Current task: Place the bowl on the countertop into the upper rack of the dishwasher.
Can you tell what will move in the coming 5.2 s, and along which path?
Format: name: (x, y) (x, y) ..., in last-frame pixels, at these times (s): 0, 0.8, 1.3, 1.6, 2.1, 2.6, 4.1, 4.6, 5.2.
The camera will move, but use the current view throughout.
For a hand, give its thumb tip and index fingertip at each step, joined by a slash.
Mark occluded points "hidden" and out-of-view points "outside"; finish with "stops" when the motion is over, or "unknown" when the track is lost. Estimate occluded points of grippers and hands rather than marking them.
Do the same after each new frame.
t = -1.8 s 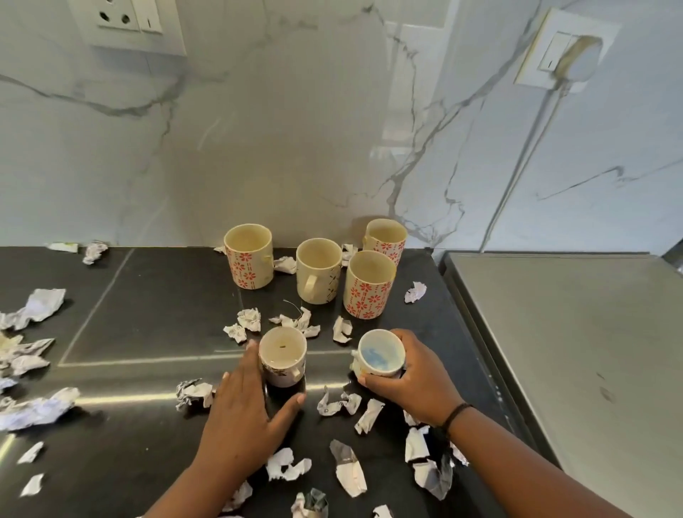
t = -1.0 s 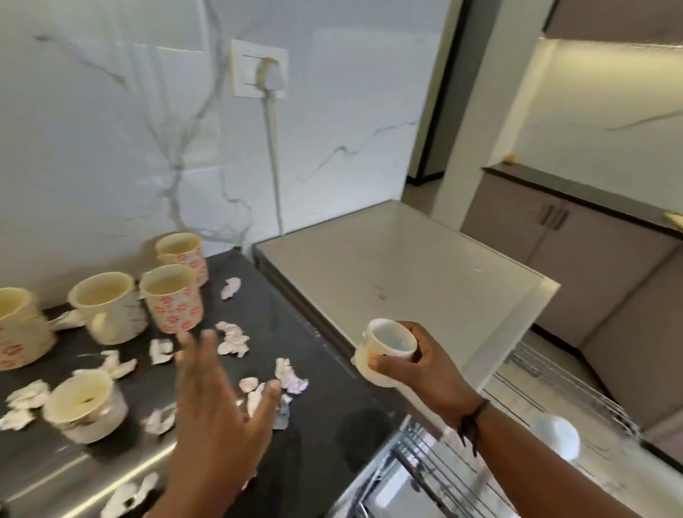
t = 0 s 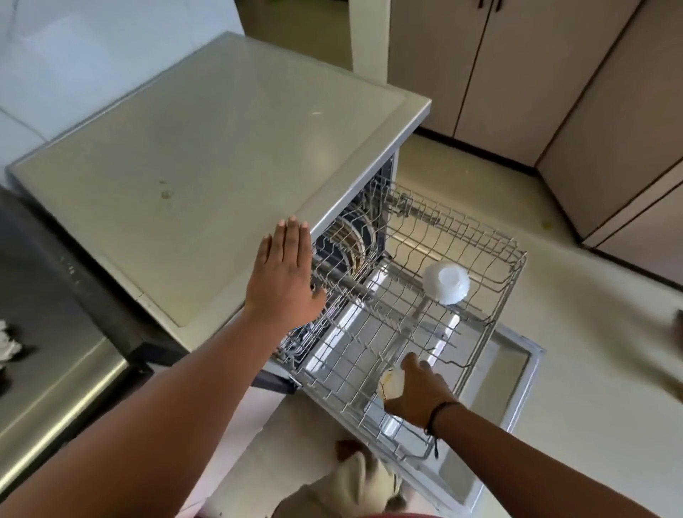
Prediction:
small white cup with bluish inside: (393, 386) (389, 400) (387, 408) stops
small white patterned cup: outside outside outside outside outside outside (410, 328) (422, 354) (404, 352)
left hand: (326, 287)/(301, 223) (343, 293)/(301, 223) (339, 288)/(299, 222) (258, 340)/(212, 270) outside outside (306, 288)/(295, 229) (317, 288)/(309, 227) (316, 295)/(309, 231)
right hand: (384, 406)/(403, 366) (388, 411)/(366, 394) (395, 368)/(410, 321) (313, 319)/(338, 260) outside outside (412, 313)/(404, 324) (411, 359)/(430, 339) (393, 359)/(410, 329)

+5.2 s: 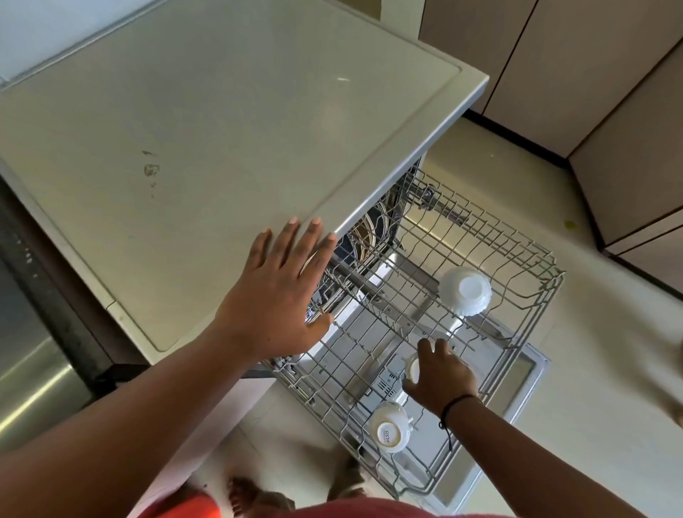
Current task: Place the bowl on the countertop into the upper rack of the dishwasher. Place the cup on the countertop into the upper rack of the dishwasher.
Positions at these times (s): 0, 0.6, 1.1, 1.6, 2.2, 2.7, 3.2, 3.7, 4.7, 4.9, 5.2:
cream mug with red flowers: outside outside outside outside outside outside outside (344, 392) (365, 364) (348, 401) (349, 392)
left hand: (326, 316)/(325, 237) (330, 316)/(324, 236) (337, 316)/(325, 229) outside outside outside outside (206, 362)/(212, 280) (287, 324)/(279, 249) stops
right hand: (402, 378)/(423, 345) (401, 385)/(421, 353) (402, 379)/(437, 346) (128, 299)/(167, 245) outside outside outside (319, 399)/(349, 337) (322, 392)/(350, 364) (315, 387)/(347, 359) (341, 338)/(367, 327)

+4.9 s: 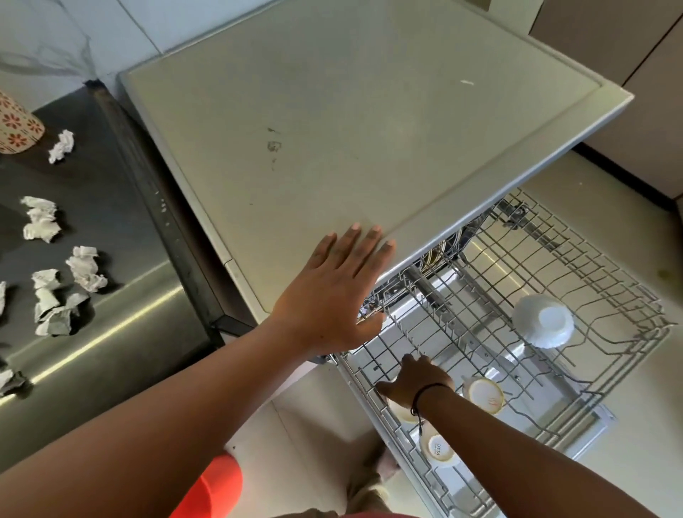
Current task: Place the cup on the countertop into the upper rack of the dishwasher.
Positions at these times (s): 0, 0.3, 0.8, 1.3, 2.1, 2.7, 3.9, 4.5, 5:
cream mug with dark speckles: outside outside outside outside outside outside (424, 334) (369, 338) (353, 341)
left hand: (381, 311)/(386, 240) (384, 312)/(388, 238) (313, 329)/(307, 255) outside outside outside (402, 274)/(430, 220) (397, 269)/(424, 223) (398, 269)/(424, 222)
right hand: (375, 382)/(406, 362) (413, 339)/(436, 335) (337, 217)/(358, 194) outside outside outside (415, 338)/(450, 310) (362, 350)/(371, 312) (356, 353)/(354, 310)

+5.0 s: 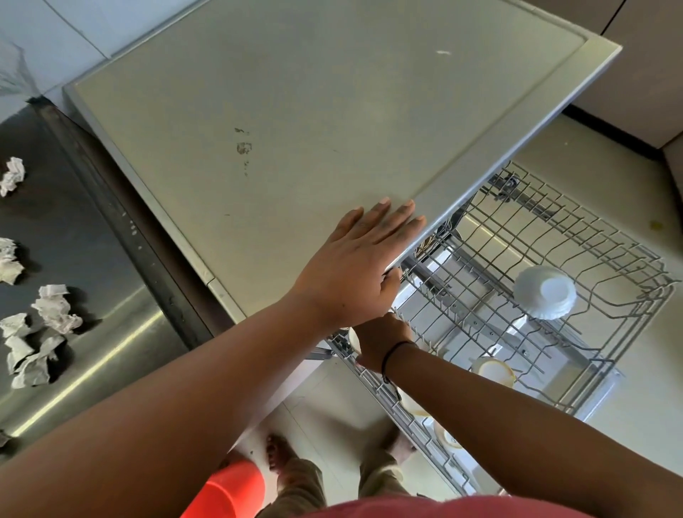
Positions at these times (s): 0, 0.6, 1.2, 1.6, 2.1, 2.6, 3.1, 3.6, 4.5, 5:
cream mug with dark speckles: (355, 340) (377, 332) stops
cream mug with red flowers: outside outside outside outside outside outside outside outside (530, 380) (480, 337)
left hand: (393, 267)/(414, 213) (400, 268)/(419, 210) (66, 321)/(78, 250) outside outside outside outside outside/(45, 323) (531, 349)/(505, 361) (443, 307)/(423, 295)
right hand: (360, 352)/(353, 307) (450, 333)/(491, 288) (215, 266)/(273, 186) outside outside outside outside unknown

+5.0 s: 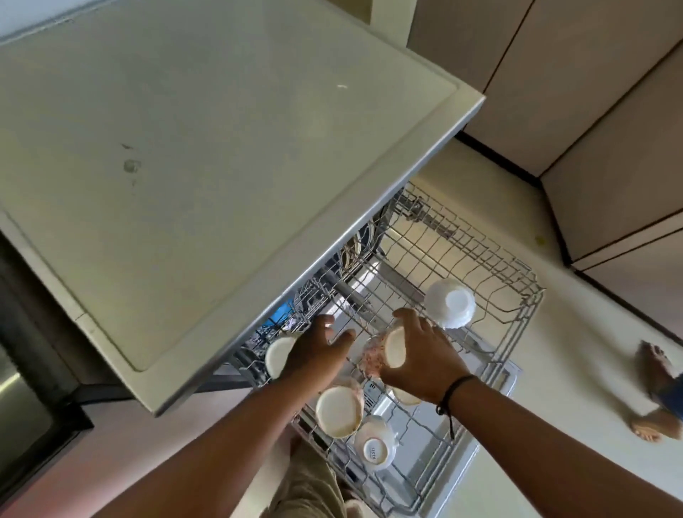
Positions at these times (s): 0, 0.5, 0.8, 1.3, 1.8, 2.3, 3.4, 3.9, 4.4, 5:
cream mug with red flowers: (386, 351) (359, 345) (354, 348) (357, 340) (355, 339) (357, 341) (365, 344) stops
left hand: (352, 325)/(336, 314) (337, 358)/(317, 318) (318, 361)/(306, 324) (314, 360)/(307, 328) (314, 362)/(307, 329) (314, 365)/(304, 332) outside outside outside outside
right hand: (373, 369)/(392, 314) (354, 365)/(354, 314) (348, 364)/(353, 318) (352, 361)/(356, 314) (351, 359)/(347, 315) (353, 360)/(349, 311) (74, 380)/(126, 254) outside outside outside

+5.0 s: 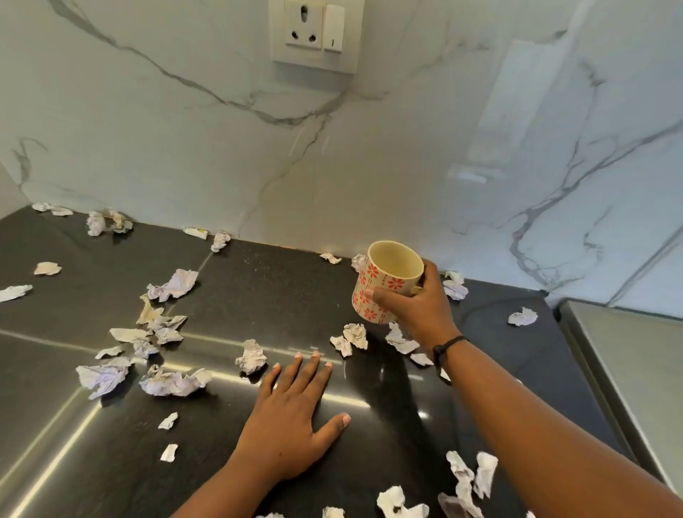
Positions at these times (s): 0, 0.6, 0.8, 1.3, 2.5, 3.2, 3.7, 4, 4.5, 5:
cream mug with red flowers: (385, 282) outside outside hidden outside outside outside stops
left hand: (348, 412)/(330, 363) outside unknown
right hand: (370, 294)/(402, 259) outside outside unknown

